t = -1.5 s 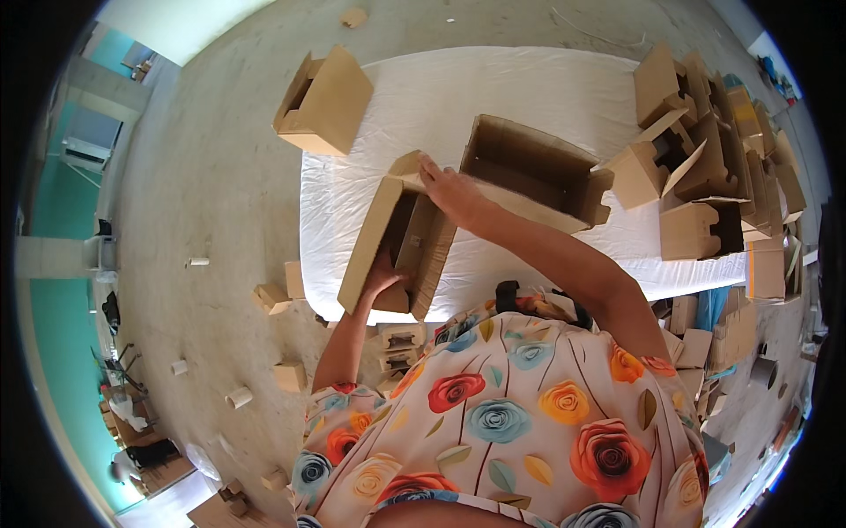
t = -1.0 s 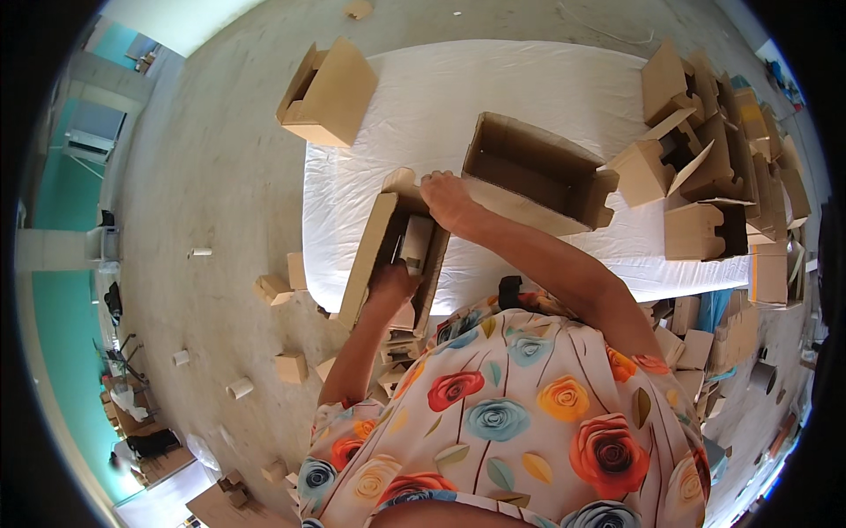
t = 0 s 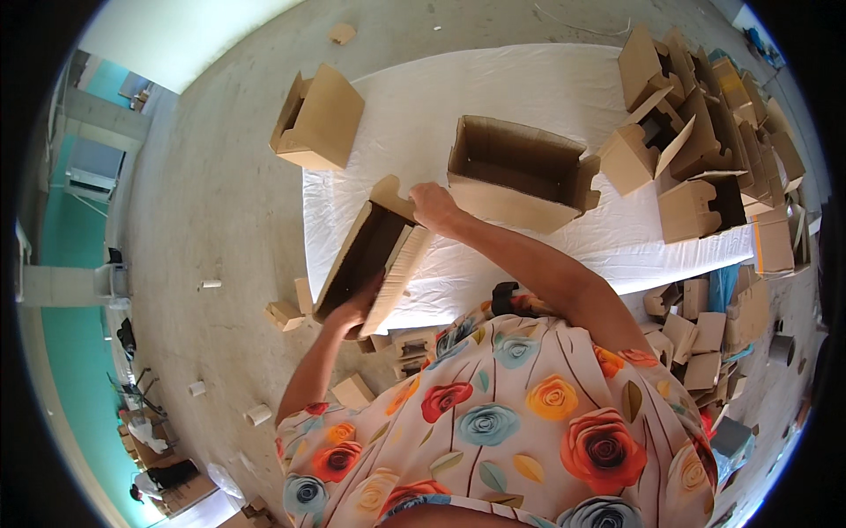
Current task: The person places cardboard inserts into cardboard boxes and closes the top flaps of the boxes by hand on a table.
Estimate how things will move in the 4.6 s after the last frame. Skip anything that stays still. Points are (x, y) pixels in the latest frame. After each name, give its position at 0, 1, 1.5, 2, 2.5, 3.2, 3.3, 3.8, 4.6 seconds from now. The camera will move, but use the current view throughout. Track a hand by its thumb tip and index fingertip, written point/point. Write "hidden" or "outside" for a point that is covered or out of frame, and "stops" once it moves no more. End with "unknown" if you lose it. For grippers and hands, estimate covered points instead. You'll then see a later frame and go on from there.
brown cardboard box with tabbed flaps: (373, 261) (409, 239) stops
brown cardboard box with tabbed flaps: (520, 173) (520, 173) (517, 181) (510, 179) (511, 181) (512, 187) (510, 188) (512, 149) (600, 78)
shiny silver-gold carton insert: hidden (409, 188) (516, 170) (526, 194) (526, 194) hidden hidden hidden hidden
left hand: (387, 293)/(392, 281) (365, 251)/(338, 219) (488, 195)/(495, 164) (461, 201)/(458, 176) (482, 209)/(484, 196) (463, 182)/(457, 179) (462, 186)/(455, 182) (482, 177)/(467, 171) (577, 102)/(557, 102)
right hand: (417, 205)/(415, 202) (493, 192)/(485, 158) (557, 215)/(549, 211) (569, 204)/(571, 196) (566, 210)/(571, 205) (559, 194)/(577, 182) (557, 196)/(574, 188) (556, 126)/(561, 110) (583, 114)/(576, 89)

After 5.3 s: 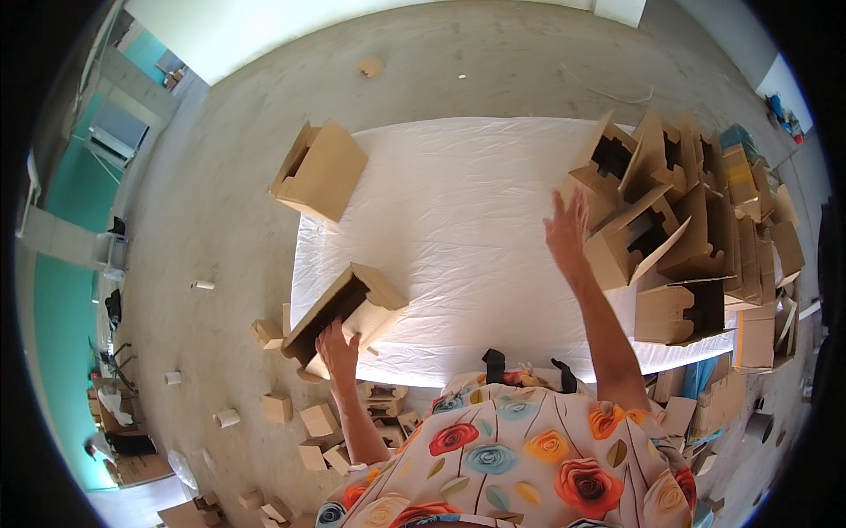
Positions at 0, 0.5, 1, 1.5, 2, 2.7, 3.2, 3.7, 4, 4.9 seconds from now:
brown cardboard box with tabbed flaps: (344, 318) (404, 274) (456, 283) (469, 288) (496, 299) (496, 299) (496, 292) (495, 294) (494, 296) (490, 301)
brown cardboard box with tabbed flaps: (319, 172) (319, 172) (319, 172) (319, 172) (327, 166) (382, 231) (367, 251) (368, 256) (369, 250) (381, 248)
left hand: (358, 334)/(339, 316) (418, 298)/(420, 296) (445, 329)/(432, 305) (371, 281)/(366, 262) (323, 197)/(315, 197) (390, 281)/(385, 247) (374, 303)/(371, 274) (375, 319)/(385, 306) (391, 276)/(398, 273) (347, 349)/(359, 335)
right hand: (549, 221)/(557, 192) (444, 289)/(435, 272) (488, 307)/(503, 245) (529, 279)/(523, 251) (556, 299)/(556, 267) (555, 292)/(553, 263) (553, 285)/(551, 260) (555, 287)/(552, 261) (554, 289)/(550, 261) (547, 298)/(549, 270)

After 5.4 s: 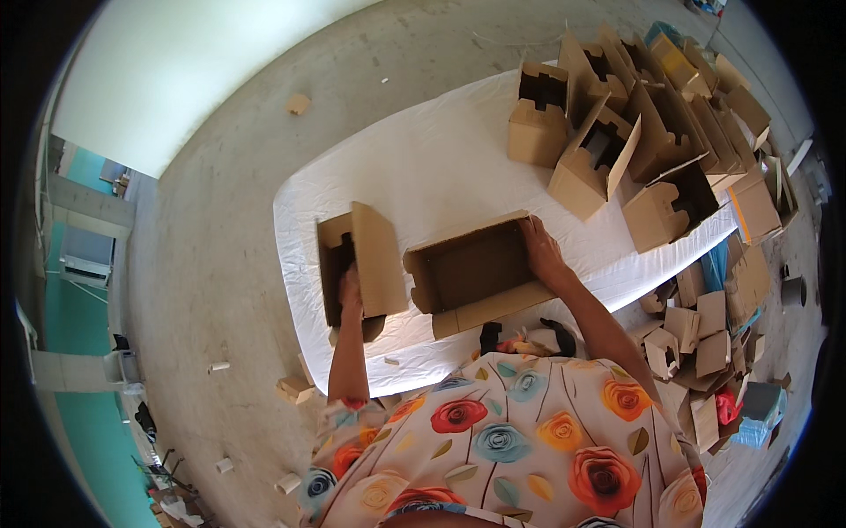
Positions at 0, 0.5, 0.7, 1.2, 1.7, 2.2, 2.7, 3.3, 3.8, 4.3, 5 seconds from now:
brown cardboard box with tabbed flaps: (476, 271) (479, 275) (483, 273) (498, 263) (508, 254) (507, 241) (501, 234) (508, 251) (552, 260) (621, 229) (624, 238)
long white carton insert: hidden (441, 288) (484, 259) (490, 249) (490, 249) (490, 249) (490, 249) hidden hidden hidden hidden
left hand: (367, 275)/(357, 263) (411, 326)/(404, 295) (447, 287)/(441, 263) (448, 290)/(441, 264) (438, 273)/(429, 243) (461, 256)/(442, 224) (467, 238)/(447, 212) (435, 240)/(432, 235) (493, 281)/(467, 253) (576, 251)/(553, 226) (369, 293)/(354, 280)
right hand: (533, 242)/(523, 218) (533, 240)/(522, 216) (537, 240)/(525, 217) (558, 226)/(569, 188) (572, 232)/(578, 200) (566, 234)/(570, 203) (560, 259)/(550, 234) (547, 250)/(559, 231) (586, 266)/(585, 255) (635, 258)/(652, 242) (581, 313)/(579, 303)

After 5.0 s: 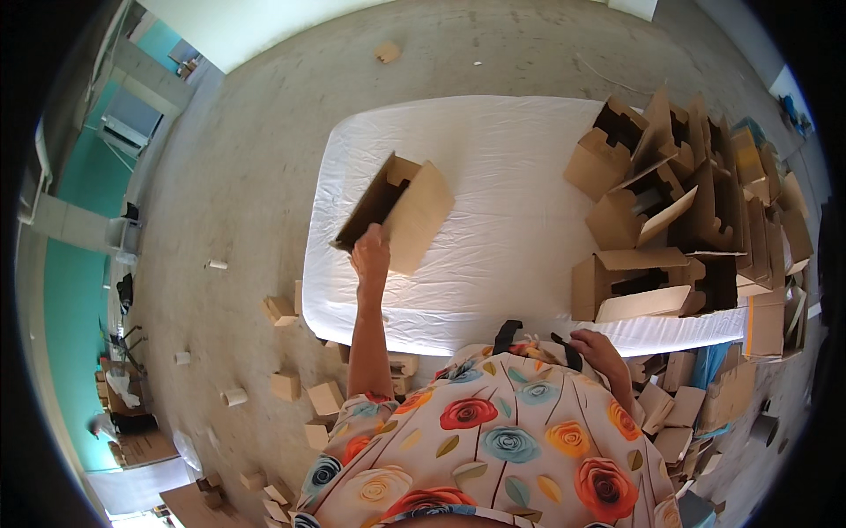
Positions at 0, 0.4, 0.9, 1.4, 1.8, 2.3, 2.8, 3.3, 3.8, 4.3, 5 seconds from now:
brown cardboard box with tabbed flaps: (394, 213) (501, 272) (507, 277) (506, 266) (513, 266) (517, 259) (491, 249) (489, 237) (490, 231) stops
left hand: (389, 244)/(381, 227) (465, 295)/(468, 294) (474, 287)/(469, 241) (488, 284)/(466, 227) (489, 286)/(483, 230) (491, 262)/(472, 205) (447, 216)/(446, 216) (447, 201)/(440, 193) (454, 195)/(427, 176) (477, 281)/(459, 221) (472, 298)/(495, 277)
right hand: (573, 343)/(574, 334) (504, 265)/(501, 254) (498, 285)/(503, 284) (526, 303)/(553, 265) (546, 295)/(582, 255) (554, 283)/(587, 247) (547, 259)/(573, 227) (544, 232)/(545, 228) (546, 228)/(544, 227) (549, 224)/(549, 227) (548, 223)/(554, 219)

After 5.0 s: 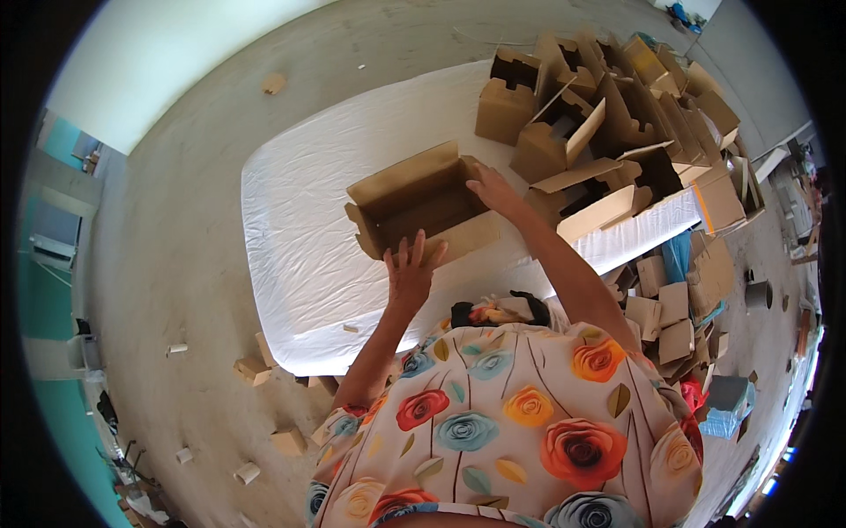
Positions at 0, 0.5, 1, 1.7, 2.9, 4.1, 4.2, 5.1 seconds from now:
brown cardboard box with tabbed flaps: (422, 207) (424, 210) (416, 204) (416, 204) (385, 230) (385, 235) (386, 234) (398, 241)
long white carton insert: hidden hidden hidden (584, 199) (395, 241) (395, 241) (395, 241) hidden
left hand: (429, 276)/(443, 245) (442, 272)/(438, 234) (550, 278)/(566, 256) (541, 255)/(552, 231) (340, 284)/(315, 264) (318, 249)/(314, 239) (317, 248)/(315, 237) (351, 262)/(335, 252)
right hand: (475, 177)/(479, 173) (595, 209)/(595, 207) (574, 212)/(576, 203) (598, 198)/(596, 186) (456, 203)/(451, 182) (456, 239)/(444, 223) (455, 238)/(444, 224) (439, 223)/(448, 218)

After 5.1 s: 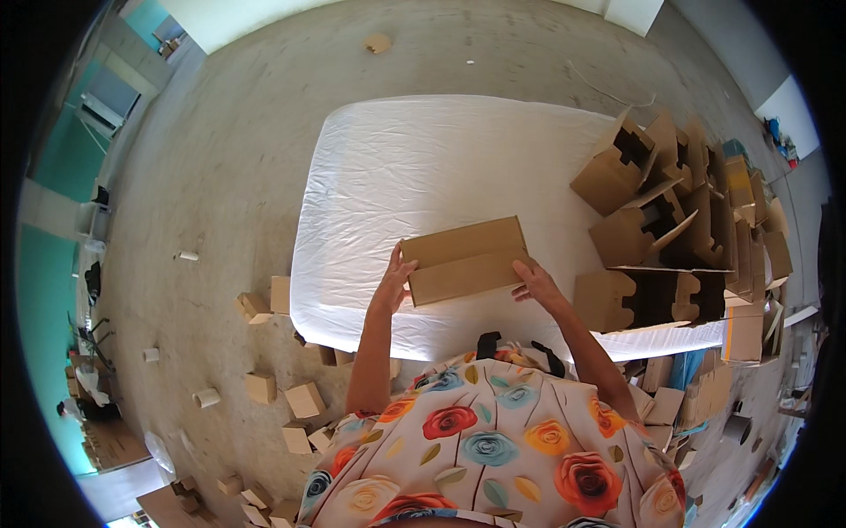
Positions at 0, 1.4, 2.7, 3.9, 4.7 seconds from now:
brown cardboard box with tabbed flaps: (634, 298) (634, 298) (555, 277) (524, 282) (525, 285)
brown cardboard box with tabbed flaps: (465, 260) (359, 163) stops
left hand: (414, 262)/(399, 243) (329, 174)/(310, 161) (504, 274)/(502, 252) (489, 289)/(470, 245) (487, 286)/(474, 244)
right hand: (514, 263)/(519, 258) (610, 274)/(630, 251) (512, 270)/(518, 246) (603, 266)/(609, 245) (619, 168)/(617, 173)

